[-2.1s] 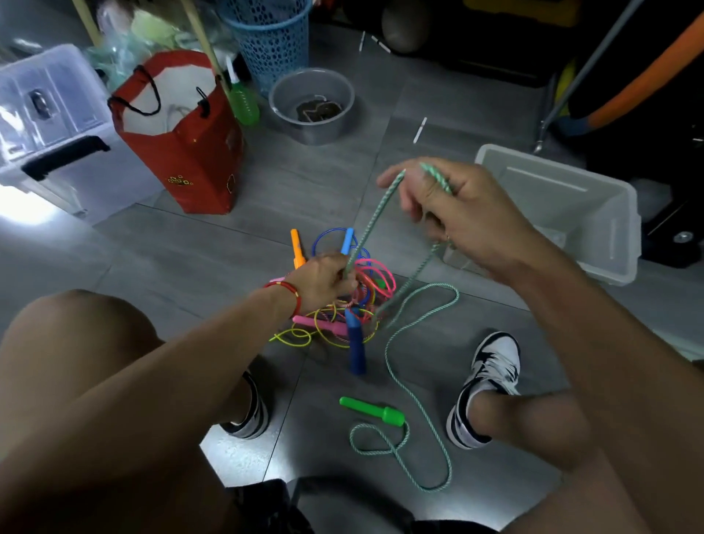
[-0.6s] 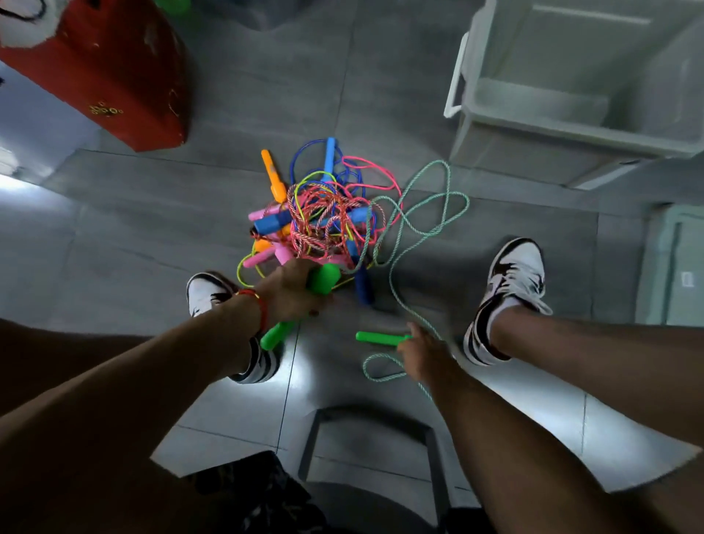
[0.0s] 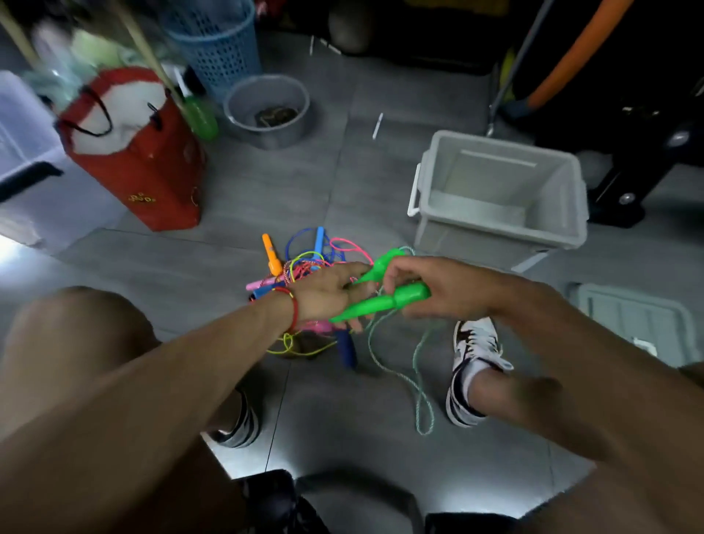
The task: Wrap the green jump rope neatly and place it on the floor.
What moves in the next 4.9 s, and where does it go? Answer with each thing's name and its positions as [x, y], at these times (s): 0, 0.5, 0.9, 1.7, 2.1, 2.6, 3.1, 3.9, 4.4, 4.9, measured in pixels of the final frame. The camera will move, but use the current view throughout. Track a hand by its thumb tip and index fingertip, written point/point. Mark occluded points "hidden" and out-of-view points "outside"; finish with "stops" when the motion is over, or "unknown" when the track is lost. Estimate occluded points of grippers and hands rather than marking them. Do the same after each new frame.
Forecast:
green jump rope: [385, 292] [384, 273] [383, 273] [330, 183] [325, 187] [334, 226] [387, 317] [350, 280] [349, 283] [394, 322]
left hand: [378, 291]/[380, 286] [375, 276]/[382, 282] [367, 300]/[369, 312] [331, 199]/[343, 211] [335, 202]/[347, 210] [327, 244]/[325, 256] [364, 340]/[361, 319] [334, 302]/[327, 293] [335, 303]/[330, 299] [347, 326]/[377, 290]
right hand: [408, 316]/[396, 295] [389, 220]/[379, 220] [383, 219]/[384, 226] [402, 202]/[391, 231] [354, 225]/[354, 258] [391, 236]/[402, 249] [384, 275]/[391, 270] [373, 279]/[391, 270] [384, 295]/[377, 267] [392, 256]/[384, 260]

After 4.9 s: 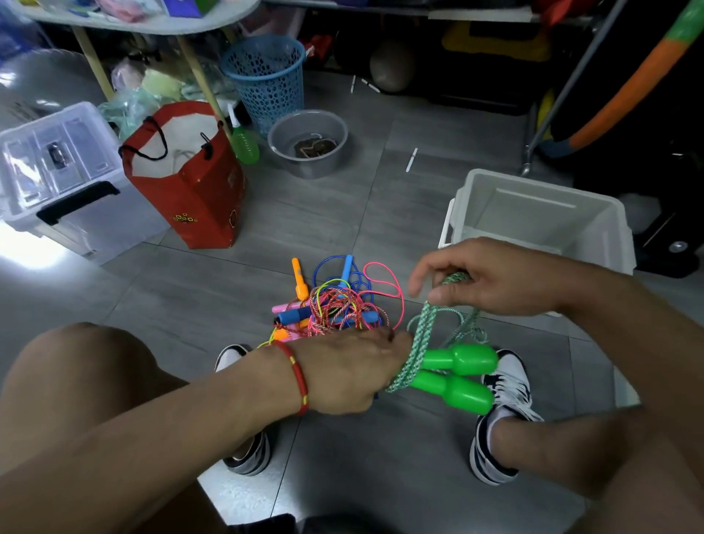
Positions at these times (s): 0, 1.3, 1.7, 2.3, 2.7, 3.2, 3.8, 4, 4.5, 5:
green jump rope: [424, 367] [365, 265] [394, 301] [438, 410] [385, 308] [369, 291] [409, 290] [405, 284] [391, 282] [368, 274]
left hand: [374, 366]/[407, 329] [344, 282]/[338, 274] [356, 310]/[363, 291] [403, 403]/[419, 382] [376, 337]/[374, 342] [347, 316]/[344, 326] [357, 322]/[360, 305] [371, 328]/[367, 298] [386, 289]/[353, 265] [374, 284]/[371, 293]
right hand: [426, 298]/[417, 301] [406, 301]/[420, 298] [393, 312]/[427, 319] [420, 337]/[422, 334] [390, 327]/[417, 354] [398, 302]/[399, 341] [387, 280]/[388, 314] [389, 276]/[398, 316] [388, 291]/[412, 334] [380, 293]/[385, 309]

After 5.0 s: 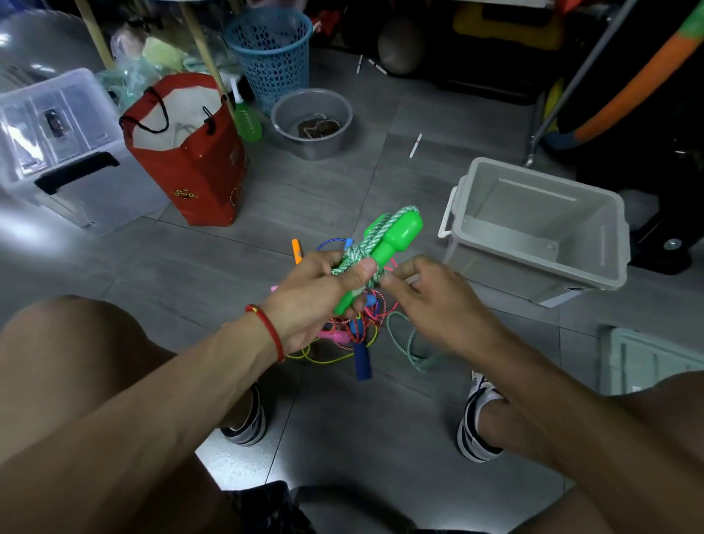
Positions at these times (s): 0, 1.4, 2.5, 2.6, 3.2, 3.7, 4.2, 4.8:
green jump rope: [371, 253] [401, 349] [364, 273] [370, 280] [392, 359] [404, 340] [364, 264] [376, 250]
left hand: [377, 263]/[373, 272] [408, 359]/[397, 334] [372, 274]/[351, 266] [375, 289]/[356, 261] [398, 379]/[376, 349] [402, 366]/[405, 343] [375, 259]/[361, 276] [381, 267]/[375, 236]
right hand: [381, 273]/[386, 288] [411, 331]/[412, 319] [383, 322]/[378, 330] [388, 321]/[396, 323] [413, 322]/[433, 330] [414, 321]/[412, 338] [387, 287]/[386, 317] [374, 260]/[377, 299]

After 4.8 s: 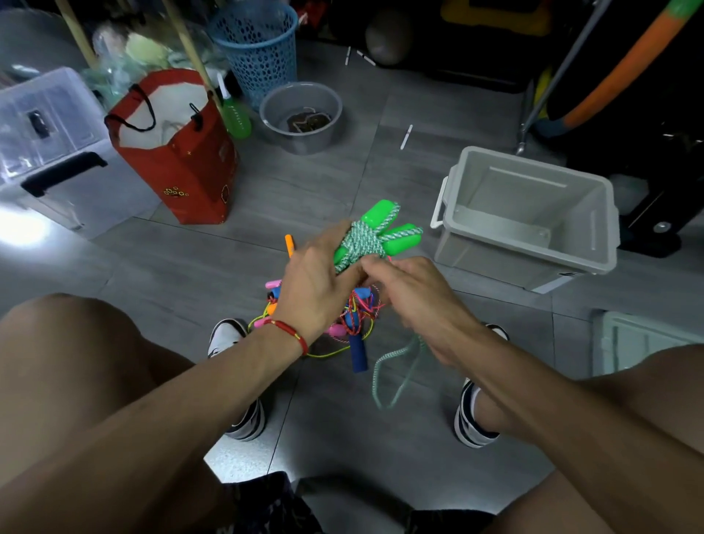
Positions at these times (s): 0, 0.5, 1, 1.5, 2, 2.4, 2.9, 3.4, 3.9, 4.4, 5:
green jump rope: [365, 240] [385, 240] [346, 274] [344, 262] [366, 253] [364, 255] [370, 265] [353, 266] [344, 261] [339, 257] [350, 259]
left hand: [371, 256]/[364, 226] [376, 250]/[367, 215] [361, 266]/[372, 267] [370, 267]/[350, 252] [353, 251]/[372, 249] [372, 269]/[365, 244] [355, 267]/[358, 256] [365, 267]/[361, 260] [352, 251]/[356, 258] [367, 253]/[368, 254] [351, 254]/[366, 267]
right hand: [364, 249]/[368, 289] [376, 241]/[387, 284] [359, 289]/[378, 285] [349, 281]/[378, 298] [377, 251]/[389, 273] [373, 266]/[394, 288] [363, 293]/[370, 288] [372, 279]/[393, 288] [343, 272]/[380, 277] [333, 281]/[378, 278] [351, 281]/[375, 289]

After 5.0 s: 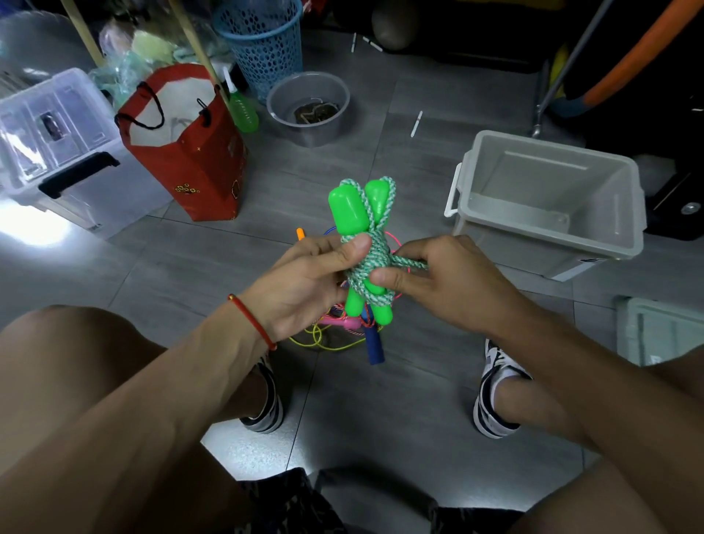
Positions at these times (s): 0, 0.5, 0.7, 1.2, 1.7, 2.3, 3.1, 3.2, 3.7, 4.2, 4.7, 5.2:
green jump rope: [367, 251] [363, 257] [365, 258] [377, 237] [368, 239] [364, 237] [357, 234] [370, 227] [367, 239] [356, 249] [343, 256] [337, 257]
left hand: [369, 245]/[383, 258] [391, 249]/[386, 263] [394, 247]/[397, 247] [378, 229]/[377, 241] [382, 245]/[356, 231] [372, 236]/[384, 247] [372, 218]/[391, 233] [358, 208]/[386, 224] [371, 241]/[361, 245] [381, 248]/[382, 255] [373, 238]/[386, 250] [375, 235]/[375, 255]
right hand: [369, 273]/[393, 281] [388, 256]/[407, 276] [353, 278]/[391, 265] [382, 252]/[418, 276] [352, 275]/[411, 275] [376, 258]/[386, 265] [354, 257]/[395, 268] [366, 247]/[390, 265] [376, 261]/[394, 276] [381, 263]/[380, 269] [376, 263]/[372, 249] [377, 273]/[380, 277]

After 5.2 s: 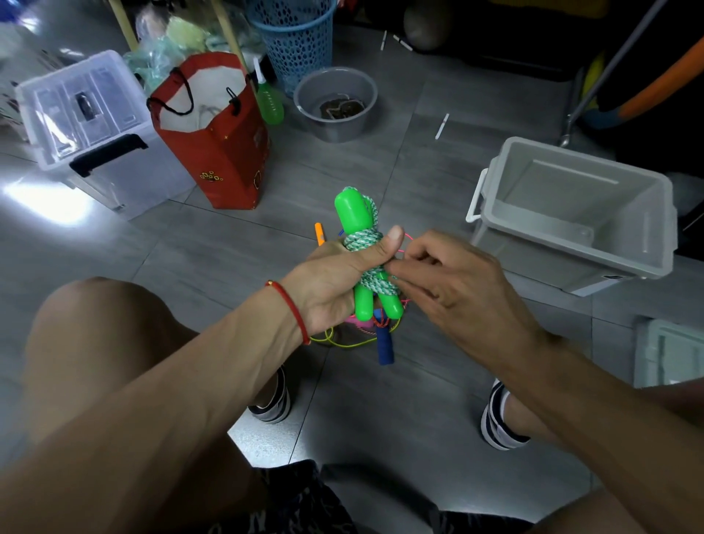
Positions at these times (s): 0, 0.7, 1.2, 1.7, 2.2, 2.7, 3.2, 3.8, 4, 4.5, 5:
green jump rope: [365, 253] [372, 243] [373, 251] [367, 255] [366, 257] [369, 252] [360, 253] [364, 257] [366, 253] [355, 238] [353, 233]
left hand: [407, 234]/[401, 254] [388, 222]/[390, 241] [390, 228]/[395, 246] [389, 233]/[385, 246] [386, 234]/[382, 244] [392, 228]/[387, 248] [381, 231]/[381, 243] [384, 231]/[386, 244] [385, 230]/[388, 243] [385, 220]/[381, 234] [376, 211]/[367, 222]
right hand: [404, 273]/[407, 277] [393, 268]/[399, 265] [396, 270]/[393, 267] [385, 280]/[397, 276] [383, 280]/[382, 254] [387, 269]/[397, 255] [379, 281]/[388, 270] [391, 265]/[392, 257] [401, 268]/[394, 259] [386, 266]/[395, 262] [399, 259]/[408, 265]

